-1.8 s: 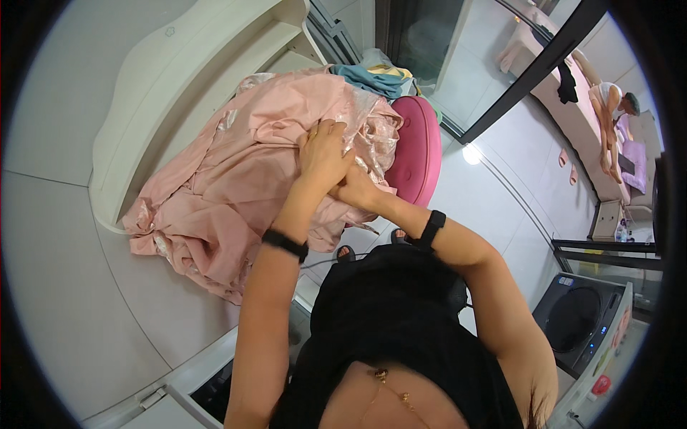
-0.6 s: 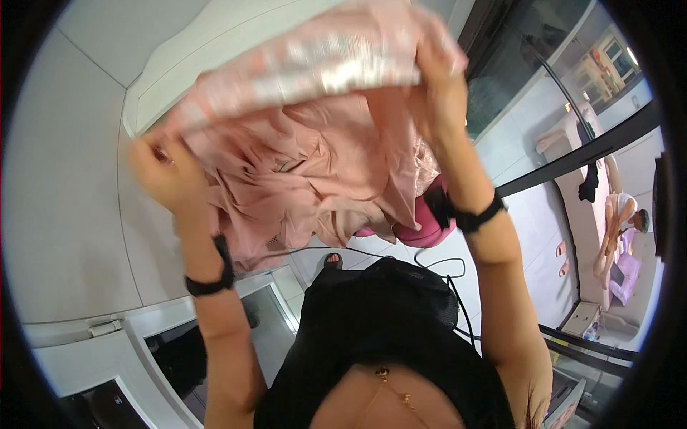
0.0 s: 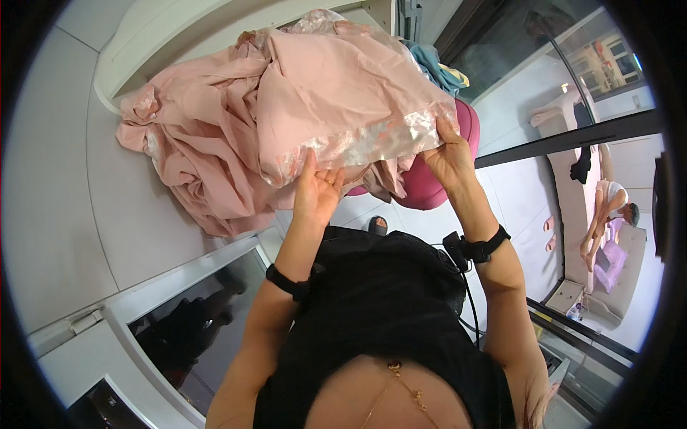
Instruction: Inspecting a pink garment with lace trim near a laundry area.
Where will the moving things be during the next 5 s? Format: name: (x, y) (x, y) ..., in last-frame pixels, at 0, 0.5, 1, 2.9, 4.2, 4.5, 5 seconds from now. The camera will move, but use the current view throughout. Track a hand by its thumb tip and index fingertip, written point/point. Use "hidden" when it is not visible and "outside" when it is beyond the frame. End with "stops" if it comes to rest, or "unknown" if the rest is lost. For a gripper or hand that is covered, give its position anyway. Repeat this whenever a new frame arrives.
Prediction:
pink satin garment with lace trim: (295, 123) (296, 120) (294, 118) (303, 109) (368, 124) (379, 129) (350, 126)
left hand: (312, 150)/(328, 147) (288, 153)/(299, 140) (280, 152)/(293, 136) (238, 154)/(256, 136) (362, 115)/(363, 108) (326, 94)/(326, 87) (269, 77)/(264, 68)
right hand: (441, 115)/(431, 104) (448, 119)/(439, 106) (444, 117)/(435, 107) (431, 86)/(418, 74) (395, 90)/(394, 93) (409, 77)/(408, 85) (416, 86)/(410, 80)

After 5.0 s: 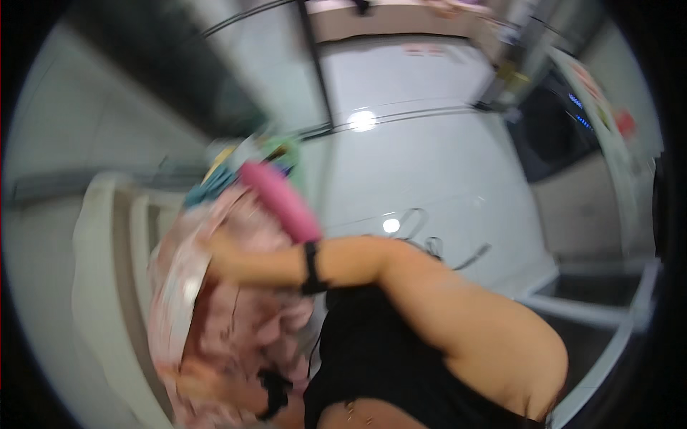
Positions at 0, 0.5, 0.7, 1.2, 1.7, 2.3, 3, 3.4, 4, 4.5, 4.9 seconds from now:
pink satin garment with lace trim: (225, 306) (199, 329) (199, 333) (195, 333) (194, 335) (157, 342) (192, 356) (206, 362) (207, 356) stops
left hand: (178, 356)/(174, 352) (178, 391)/(175, 384) (178, 391)/(175, 384) (193, 324)/(194, 303) (93, 354)/(94, 338) unknown
right hand: (206, 234)/(202, 236) (195, 239)/(189, 234) (195, 236)/(189, 231) (193, 278)/(186, 273) (234, 315)/(210, 288) (112, 193)/(111, 193) (125, 266)/(129, 272) (145, 328)/(154, 330) (198, 323)/(192, 320) (197, 329)/(198, 325) (178, 291)/(188, 299)

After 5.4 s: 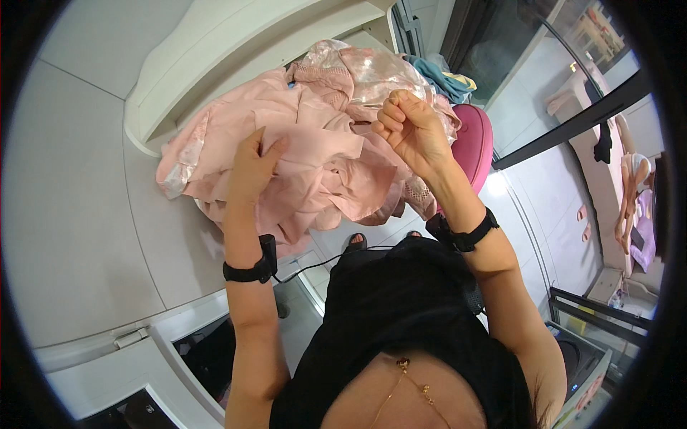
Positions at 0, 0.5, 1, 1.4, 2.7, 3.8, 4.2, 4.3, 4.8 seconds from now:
pink satin garment with lace trim: (306, 145) (306, 144) (317, 141) (317, 142) (306, 144) (313, 146) (315, 139) (318, 138) (331, 131)
left hand: (288, 140)/(285, 136) (365, 156)/(362, 155) (366, 165)/(368, 162) (349, 164)/(352, 162) (325, 188)/(327, 183) (133, 170)/(135, 180) (260, 155)/(237, 135) (307, 155)/(289, 128) (264, 78)/(262, 67)
right hand: (402, 92)/(400, 102) (393, 107)/(393, 117) (383, 167)/(379, 167) (384, 161)/(381, 157) (379, 159)/(380, 153) (374, 116)/(377, 107) (402, 115)/(404, 105) (401, 111)/(403, 106) (385, 140)/(396, 115)

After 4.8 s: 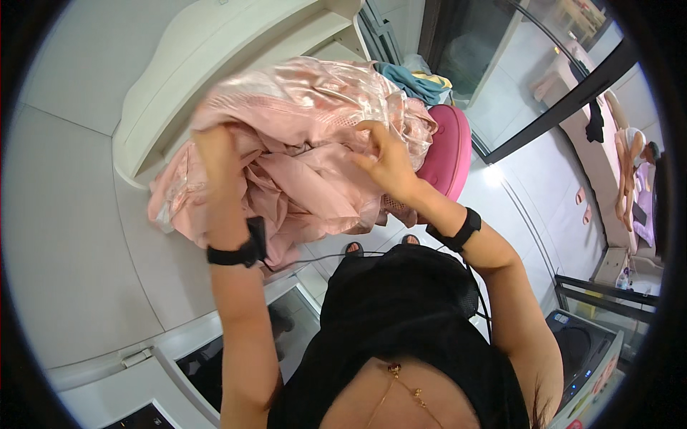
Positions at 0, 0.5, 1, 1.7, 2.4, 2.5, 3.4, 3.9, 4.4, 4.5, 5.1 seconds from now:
pink satin garment with lace trim: (295, 156) (283, 157) (288, 150) (317, 158) (310, 158) stops
left hand: (227, 112)/(224, 101) (133, 135)/(132, 124) (133, 153)/(139, 145) (217, 164)/(184, 148) (336, 128)/(340, 120) (339, 131)/(342, 121) (346, 140)/(344, 129) (353, 147)/(349, 135) (342, 135)/(339, 122) (331, 126)/(329, 115) (358, 131)/(359, 123)
right hand: (349, 158)/(359, 130) (333, 165)/(342, 157) (419, 8)/(413, 14) (445, 43)/(442, 49) (447, 78)/(444, 88) (433, 96)/(433, 109) (415, 133)/(417, 146) (415, 137)/(418, 152) (394, 124)/(395, 130) (384, 141)/(388, 136) (395, 125)/(387, 142)

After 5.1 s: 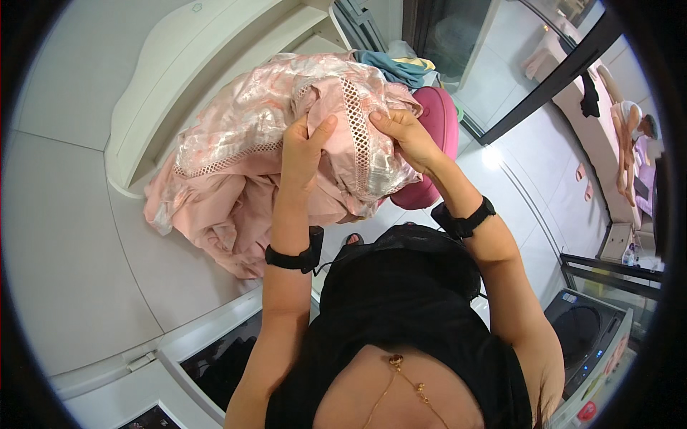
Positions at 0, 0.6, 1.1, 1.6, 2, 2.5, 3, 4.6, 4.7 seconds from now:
left hand: (334, 118)/(336, 111) (348, 144)/(349, 134) (323, 129)/(326, 122) (340, 151)/(345, 147) (352, 174)/(351, 161) (348, 176)/(350, 158) (339, 157)/(353, 143) (364, 170)/(364, 152) (363, 170)/(363, 152)
right hand: (372, 109)/(366, 127) (376, 103)/(364, 112) (357, 176)/(370, 172) (370, 136)/(366, 156) (381, 130)/(372, 144) (385, 129)/(388, 136) (380, 171)/(374, 157) (394, 128)/(375, 141) (394, 128)/(376, 140)

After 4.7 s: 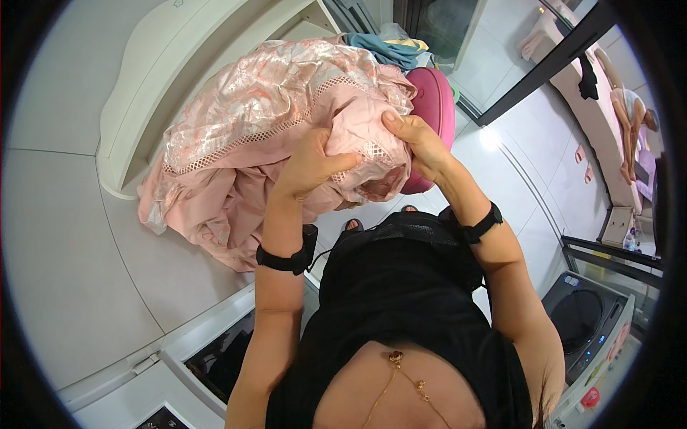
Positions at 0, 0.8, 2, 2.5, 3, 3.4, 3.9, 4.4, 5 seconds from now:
pink satin garment with lace trim: (279, 145) (280, 149) (280, 107) (259, 149) (250, 158) (250, 159) (235, 172) (227, 176) (239, 170)
left hand: (356, 155)/(355, 137) (342, 135)/(339, 120) (93, 26)/(90, 19) (100, 145)/(96, 150) (244, 193)/(247, 188) (231, 207)/(225, 201) (204, 223)/(203, 208) (186, 217)/(185, 213) (239, 189)/(242, 181)
right hand: (387, 110)/(369, 124) (366, 148)/(367, 144) outside (340, 117)/(343, 107) (351, 178)/(342, 165) (365, 188)/(348, 181) (287, 172)/(296, 148) (223, 121)/(239, 122) (228, 111)/(245, 116)

